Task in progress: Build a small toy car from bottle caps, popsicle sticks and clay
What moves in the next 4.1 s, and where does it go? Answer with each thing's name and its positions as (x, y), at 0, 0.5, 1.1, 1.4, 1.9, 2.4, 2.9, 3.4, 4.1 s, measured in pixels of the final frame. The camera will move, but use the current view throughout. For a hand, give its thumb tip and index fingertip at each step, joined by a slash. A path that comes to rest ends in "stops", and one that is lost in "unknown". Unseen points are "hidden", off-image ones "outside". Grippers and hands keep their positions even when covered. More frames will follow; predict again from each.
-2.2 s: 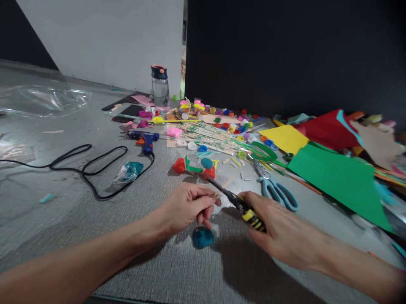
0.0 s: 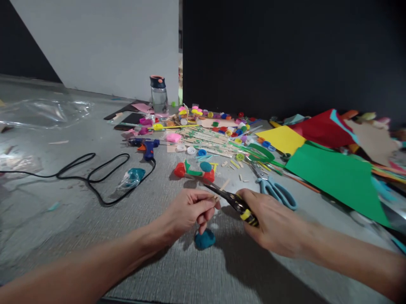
yellow and black snips: (245, 214) (260, 211) (269, 241) stops
thin wooden stick: (219, 195) (220, 186) (222, 200) (217, 198) (214, 192) (212, 188) (213, 189) (213, 190) (222, 204)
short wooden stick piece: hidden hidden hidden hidden (224, 194) (218, 196) (215, 198) (214, 198) (220, 192)
left hand: (220, 203)/(220, 211) (216, 194)/(219, 205) (216, 205)/(216, 214) (212, 202)/(210, 214) (214, 195)/(217, 205) (217, 191)/(223, 199) (219, 192)/(222, 202) (219, 194)/(221, 201) (223, 211)/(220, 226)
right hand: (248, 220)/(239, 207) (250, 213)/(257, 204) (233, 200)/(226, 203) (226, 197)/(225, 208) (226, 189)/(224, 196) (217, 193)/(216, 197) (216, 192)/(219, 199) (215, 194)/(215, 199) (221, 192)/(223, 195)

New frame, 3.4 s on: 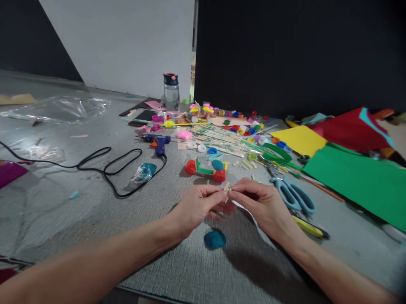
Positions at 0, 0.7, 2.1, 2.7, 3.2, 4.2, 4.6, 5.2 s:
thin wooden stick: (226, 188) (235, 203) (236, 202) (234, 199) (232, 197) (234, 194) (235, 201) (231, 198)
short wooden stick piece: (227, 197) (234, 191) (236, 206) hidden hidden (232, 198) (233, 204) (230, 208)
left hand: (232, 192)/(233, 201) (237, 211)/(233, 226) (240, 209)/(235, 220) (234, 201)/(233, 209) (235, 200)/(233, 213) (229, 195)/(220, 212) (233, 201)/(223, 220) (231, 200)/(227, 210)
right hand: (228, 193)/(228, 198) (236, 191)/(238, 195) (238, 198)/(238, 205) (236, 201)/(238, 210) (236, 200)/(238, 212) (237, 198)/(239, 210) (236, 204)/(243, 219) (232, 202)/(239, 216)

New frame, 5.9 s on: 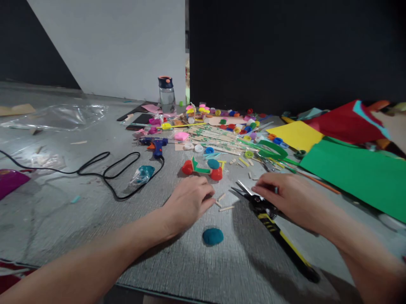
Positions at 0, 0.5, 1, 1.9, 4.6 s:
yellow and black snips: (270, 225) (270, 209) (276, 227) stops
blue hot glue gun: (157, 144) (157, 144) (157, 144) (152, 125) hidden
thin wooden stick: (217, 203) (214, 203) (207, 200) (197, 202) (203, 163)
left hand: (216, 201)/(212, 200) (212, 203)/(208, 207) (203, 202)/(200, 204) (189, 210)/(187, 212) (200, 155)/(203, 161)
right hand: (254, 190)/(260, 197) (271, 209)/(278, 212) (229, 177)/(235, 181) (141, 127)/(146, 128) unknown

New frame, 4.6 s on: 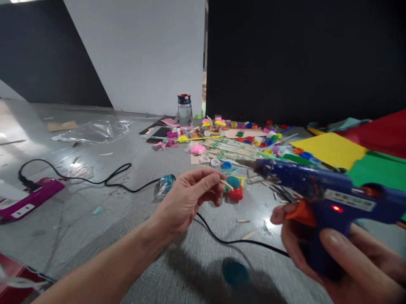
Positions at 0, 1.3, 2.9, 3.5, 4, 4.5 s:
yellow and black snips: (306, 238) (306, 238) (306, 238) (306, 238) (306, 238) (315, 229)
blue hot glue gun: hidden (295, 201) (291, 190) (230, 168) (209, 160) (209, 160)
thin wooden stick: (226, 183) (258, 227) (247, 223) (258, 239) (262, 241) (258, 230)
left hand: (222, 174)/(226, 180) (264, 231)/(256, 226) (248, 222)/(253, 229) (256, 237)/(262, 241) (257, 235)/(255, 235) (253, 215)/(247, 217)

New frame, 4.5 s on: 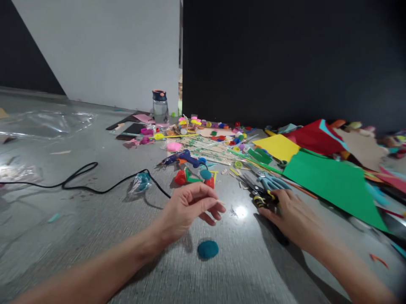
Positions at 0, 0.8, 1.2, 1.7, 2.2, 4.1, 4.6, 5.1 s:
yellow and black snips: (265, 207) (259, 224) (255, 236) (257, 238) (265, 217) stops
blue hot glue gun: (184, 157) (184, 157) (184, 157) (184, 157) (184, 157) hidden (257, 145) (252, 145)
thin wooden stick: (224, 211) (220, 198) (221, 197) (221, 201) (222, 202) (203, 193) (204, 188) (201, 191)
left hand: (221, 200)/(217, 202) (220, 198)/(215, 197) (221, 198)/(214, 198) (223, 201)/(218, 201) (222, 201)/(218, 203) (209, 187)/(206, 193) (209, 189)/(210, 193) (209, 199)/(207, 201)

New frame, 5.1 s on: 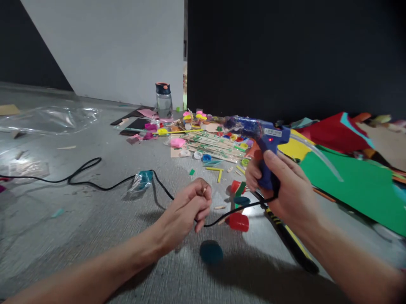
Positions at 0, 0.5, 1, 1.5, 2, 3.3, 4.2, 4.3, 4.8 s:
blue hot glue gun: (265, 140) (340, 168) (344, 176) (337, 178) (334, 177) (345, 176) (352, 180) (355, 181) (351, 179)
toy car with red bottle cap wheels: (238, 206) (238, 206) (243, 207) (243, 206) (244, 206) (248, 211) (253, 226) (253, 227) (255, 228)
left hand: (212, 200)/(211, 202) (228, 203)/(227, 199) (255, 195)/(228, 208) (253, 208)/(245, 203) (250, 204)/(245, 193) (249, 219)/(249, 222) (247, 231)/(251, 235) (247, 232)/(252, 236) (258, 242)/(252, 234)
right hand: (262, 151)/(260, 163) (343, 192)/(313, 199) (333, 200)/(324, 214) (325, 199)/(311, 210) (322, 198)/(309, 208) (328, 198)/(317, 208) (347, 207)/(312, 202) (349, 208)/(314, 204) (343, 203)/(312, 196)

